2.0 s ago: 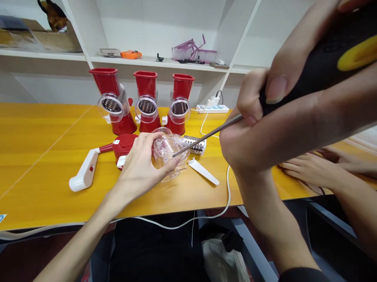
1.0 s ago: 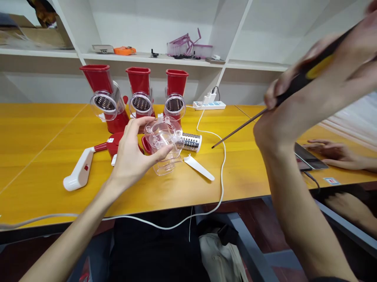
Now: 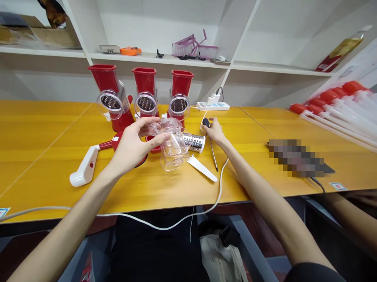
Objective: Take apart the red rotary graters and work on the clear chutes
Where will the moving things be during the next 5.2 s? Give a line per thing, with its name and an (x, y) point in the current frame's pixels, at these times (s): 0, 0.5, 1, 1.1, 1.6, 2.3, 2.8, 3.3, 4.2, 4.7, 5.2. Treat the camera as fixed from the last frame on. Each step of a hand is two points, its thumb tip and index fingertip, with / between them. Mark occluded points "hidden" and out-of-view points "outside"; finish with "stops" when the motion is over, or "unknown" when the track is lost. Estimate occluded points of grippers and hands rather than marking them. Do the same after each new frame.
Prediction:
clear plastic grater chute: (173, 148) (171, 147) (171, 147) (171, 147) (166, 145) (236, 125) (212, 145) (187, 150) (202, 141) stops
small clear plastic plate: (158, 129) (148, 138) (138, 144) (137, 152) (139, 168) (160, 171) (155, 170) (148, 177) (163, 176) (166, 175) (167, 176)
left hand: (170, 135)/(161, 121) (158, 147)/(148, 129) (147, 155)/(137, 134) (145, 164)/(135, 143) (146, 177)/(137, 158) (167, 178)/(158, 161) (163, 179)/(153, 162) (153, 186)/(144, 167) (170, 186)/(163, 164) stops
right hand: (202, 127)/(207, 121) (198, 131)/(203, 126) (204, 117)/(204, 115) (193, 131)/(193, 119) (174, 155)/(181, 152) (250, 127)/(257, 127) (231, 151)/(237, 150) (195, 162)/(201, 161) (164, 202)/(171, 171) (168, 187)/(167, 163) (168, 189)/(166, 165)

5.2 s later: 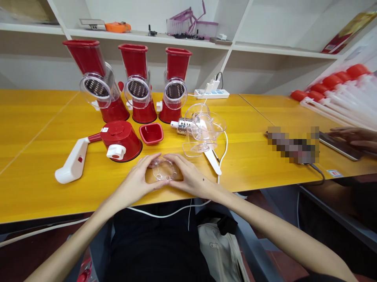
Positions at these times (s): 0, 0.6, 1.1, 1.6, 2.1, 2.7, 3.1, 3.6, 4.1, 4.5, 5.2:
small clear plastic plate: (163, 169) (165, 169) (169, 165) (172, 161) (166, 153) (165, 150) (163, 148) (164, 146) (166, 147) (170, 147) (169, 142)
red cup-shaped food pusher: (151, 134) (151, 134) (153, 133) (156, 145) (156, 147) (155, 153) (157, 152) stops
left hand: (167, 179)/(161, 155) (165, 181)/(160, 155) (149, 144)/(153, 140) (155, 158)/(160, 144) (157, 158)/(150, 129) (157, 162)/(148, 145) (158, 159)/(147, 140) (161, 159)/(150, 142) (162, 160)/(149, 136) (141, 159)/(143, 153) (161, 141)/(163, 154)
right hand: (165, 183)/(162, 158) (166, 187)/(165, 157) (169, 179)/(170, 155) (169, 178)/(177, 150) (163, 167)/(174, 141) (161, 160)/(164, 135) (164, 157)/(160, 134) (165, 156)/(158, 132) (164, 156)/(167, 131) (165, 161)/(178, 133) (165, 160)/(178, 129)

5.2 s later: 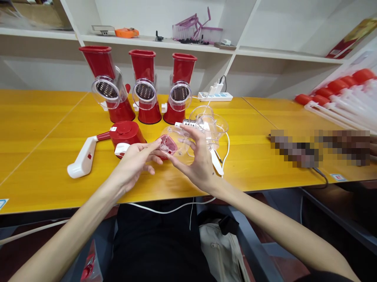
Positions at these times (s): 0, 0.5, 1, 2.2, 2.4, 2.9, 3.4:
small clear plastic plate: (174, 141) (176, 139) (180, 134) (188, 139) (190, 146) (188, 161) (187, 163)
left hand: (167, 140)/(168, 152) (167, 142)/(168, 149) (165, 129)/(175, 137) (178, 127)/(187, 125) (178, 134)/(190, 130) (179, 154)/(187, 153) (182, 155)/(187, 152)
right hand: (170, 158)/(183, 129) (170, 153)/(183, 126) (173, 149)/(185, 122) (186, 153)/(190, 124) (185, 159)/(194, 127) (184, 171)/(191, 144) (188, 170)/(187, 145)

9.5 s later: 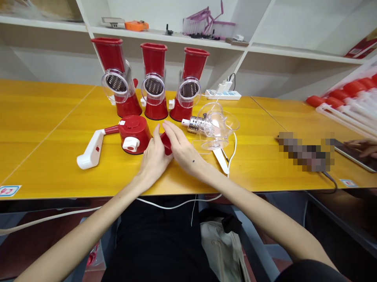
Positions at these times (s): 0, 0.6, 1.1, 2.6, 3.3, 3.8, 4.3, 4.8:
small clear plastic plate: hidden hidden (176, 135) (173, 141) (177, 139) (185, 142) (183, 147) hidden
red cup-shaped food pusher: (167, 143) (170, 144) (168, 146) (170, 144) (171, 143) (167, 154) (168, 163) (172, 143)
left hand: (173, 151)/(162, 125) (170, 149)/(165, 130) (172, 152)/(163, 128) (169, 149)/(165, 133) (172, 152)/(166, 133) (167, 164)/(164, 142) (167, 173)/(167, 149) (171, 152)/(168, 133)
right hand: (171, 141)/(160, 127) (168, 148)/(157, 135) (169, 146)/(158, 136) (169, 141)/(160, 132) (171, 142)/(168, 130) (182, 138)/(176, 127) (183, 143)/(176, 134) (183, 146)/(181, 132)

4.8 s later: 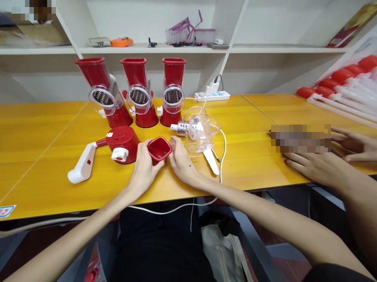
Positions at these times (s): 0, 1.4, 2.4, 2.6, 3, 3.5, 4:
small clear plastic plate: hidden (171, 164) (162, 162) (161, 166) (160, 170) (162, 170) (226, 112)
red cup-shaped food pusher: (159, 150) (159, 139) stops
left hand: (160, 159)/(154, 140) (150, 240)/(165, 236) (150, 177)/(147, 170) (147, 178)/(146, 171) (157, 178)/(155, 160) (160, 171)/(153, 172) (194, 154)/(176, 130)
right hand: (172, 151)/(170, 138) (176, 167)/(173, 154) (157, 169)/(166, 154) (155, 178)/(160, 158) (160, 187)/(160, 159) (162, 184)/(167, 155) (218, 135)/(218, 104)

